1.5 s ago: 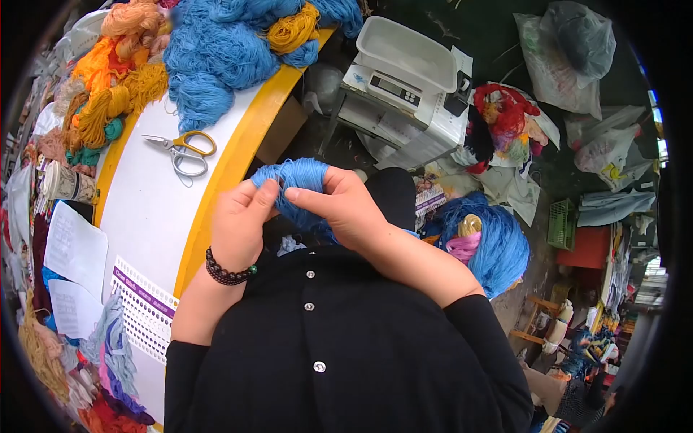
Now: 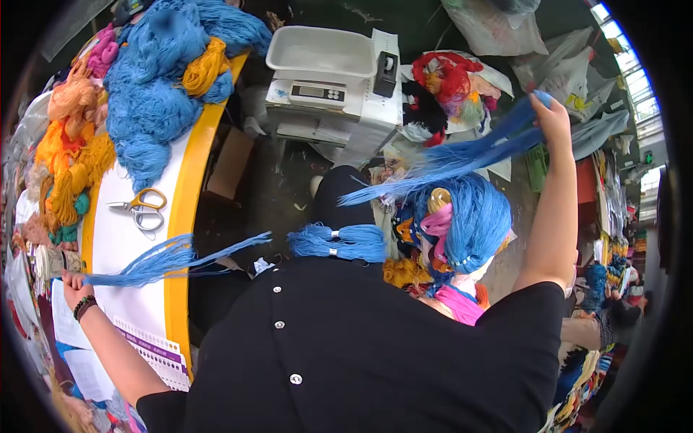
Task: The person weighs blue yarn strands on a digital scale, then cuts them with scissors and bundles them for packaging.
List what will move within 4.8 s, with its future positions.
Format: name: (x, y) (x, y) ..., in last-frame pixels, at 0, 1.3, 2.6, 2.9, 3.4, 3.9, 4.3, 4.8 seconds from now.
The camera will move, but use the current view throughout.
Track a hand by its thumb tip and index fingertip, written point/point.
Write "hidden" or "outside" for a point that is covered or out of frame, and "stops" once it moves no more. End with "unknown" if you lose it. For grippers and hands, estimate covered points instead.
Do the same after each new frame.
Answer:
blue yarn bundle: (476, 154) (346, 6) (319, 59) stops
thin bunch of blue yarn strands: (152, 265) (231, 201) (223, 203) (228, 207) (229, 209) (229, 212) (225, 215) (174, 278)
left hand: (63, 270)/(64, 276) (198, 207)/(217, 210) (224, 205)/(237, 187) (219, 209)/(239, 198) (229, 218)/(241, 219) (223, 218)/(231, 215) (139, 233)/(143, 251) (76, 312)/(77, 312)
right hand: (535, 96)/(539, 100) outside (234, 215)/(239, 217) (236, 213)/(233, 216) (238, 213)/(236, 219) (237, 219)/(236, 223) (305, 154)/(296, 167) (531, 106)/(525, 113)

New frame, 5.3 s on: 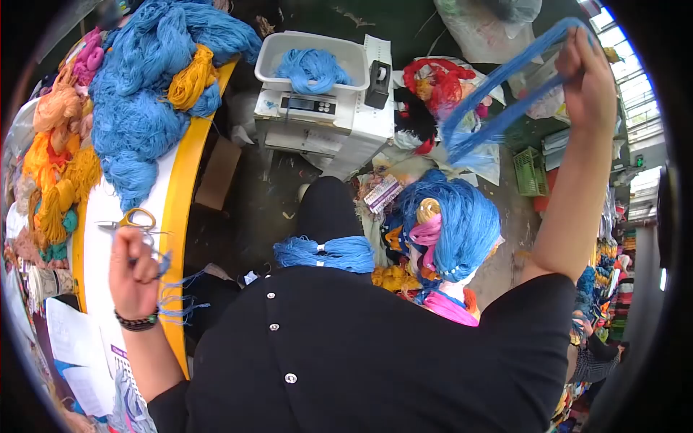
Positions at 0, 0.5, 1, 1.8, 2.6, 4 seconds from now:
blue yarn bundle: (312, 69) (312, 69) (312, 69) (312, 69) (312, 69) (243, 172)
thin bunch of blue yarn strands: (171, 287) (168, 275) (165, 265) (171, 266) (179, 258) (159, 270)

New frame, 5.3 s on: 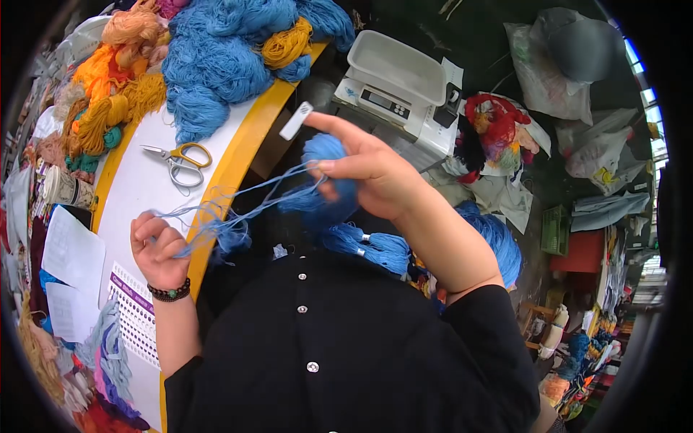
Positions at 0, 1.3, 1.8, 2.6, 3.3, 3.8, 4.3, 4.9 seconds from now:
blue yarn bundle: (325, 182) (298, 245) (284, 221) (279, 251) (282, 229) (319, 208) (321, 194) (318, 198)
thin bunch of blue yarn strands: (211, 229) hidden (242, 216) (259, 223) (252, 227) (287, 191) (296, 179) (292, 183)
small white label: (296, 120) (264, 171) (313, 198) (300, 261) (305, 217) (325, 197) (328, 186) (324, 190)
left hand: (136, 220)/(139, 215) (291, 211)/(299, 243) (281, 218)/(288, 234) (288, 232)/(283, 259) (297, 221)/(298, 217) (321, 199)/(315, 198) (325, 188)/(319, 188) (322, 190)/(315, 191)
right hand: (323, 164)/(307, 119) (326, 250)/(276, 174) (330, 215)/(318, 192) (310, 253)/(308, 240) (313, 221)/(310, 214) (428, 119)/(425, 120) (453, 110)/(454, 114) (448, 118)/(451, 120)

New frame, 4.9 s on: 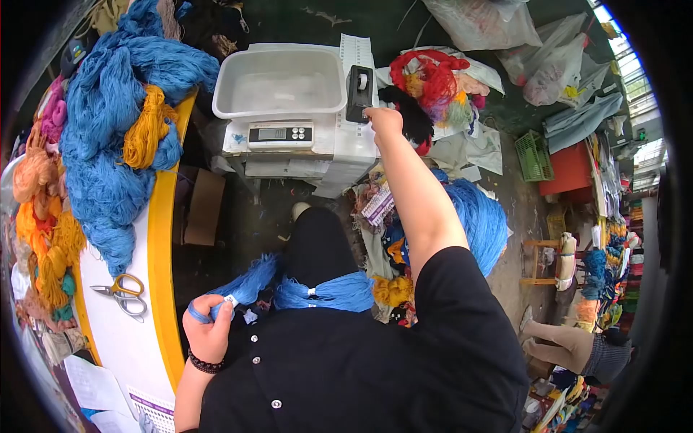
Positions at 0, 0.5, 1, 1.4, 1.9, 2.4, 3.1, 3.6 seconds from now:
blue yarn bundle: (243, 287) (226, 292) (202, 331) (202, 349) (217, 373) (221, 370) (201, 345) (208, 365)
thin bunch of blue yarn strands: (197, 313) (182, 316) (177, 336) (179, 357) (186, 357) (191, 365) (196, 375) (182, 385)
small white label: (231, 301) (213, 298) (208, 321) (209, 338) hidden hidden (233, 357) (232, 374)
left hand: (228, 304)/(223, 306) (211, 305)/(207, 305) (206, 327)/(204, 324) (206, 344)/(204, 344) (204, 357)/(218, 352) (212, 346)/(243, 364) (223, 360)/(219, 361) (222, 374)/(217, 373)
right hand: (364, 111)/(368, 112) (307, 160)/(307, 159) (215, 321)/(206, 312) (215, 337)/(196, 313) (226, 363)/(213, 366) (230, 357)/(217, 364) (227, 349)/(209, 318) (235, 383)/(244, 380)

